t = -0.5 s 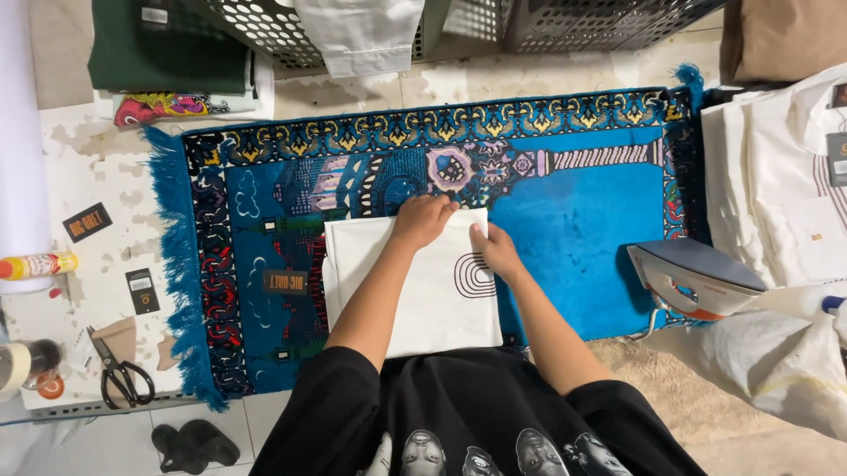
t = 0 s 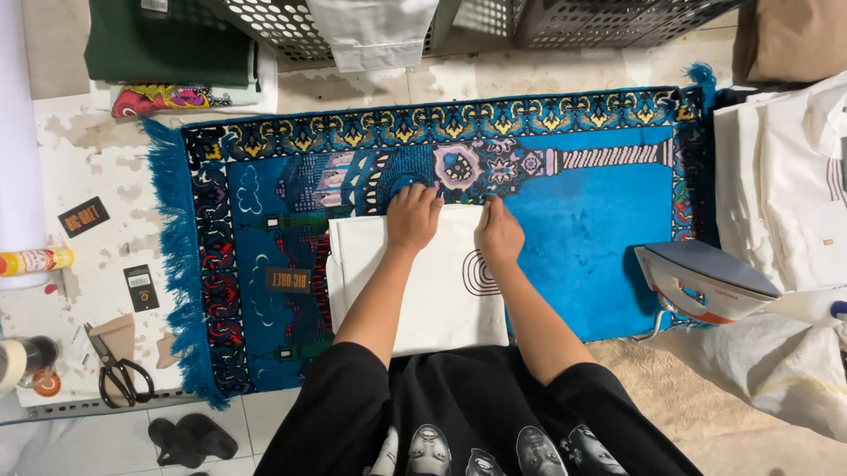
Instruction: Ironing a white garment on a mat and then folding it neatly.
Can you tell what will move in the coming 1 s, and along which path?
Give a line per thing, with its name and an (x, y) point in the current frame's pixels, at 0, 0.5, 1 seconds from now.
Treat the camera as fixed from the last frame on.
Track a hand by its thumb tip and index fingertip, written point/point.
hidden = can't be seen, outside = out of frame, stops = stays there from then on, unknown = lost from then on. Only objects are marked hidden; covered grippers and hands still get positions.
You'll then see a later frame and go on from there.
left hand: (448, 200)/(434, 198) (437, 214)/(424, 212) (448, 234)/(449, 206)
right hand: (491, 204)/(492, 199) (459, 213)/(475, 217) (456, 245)/(469, 214)

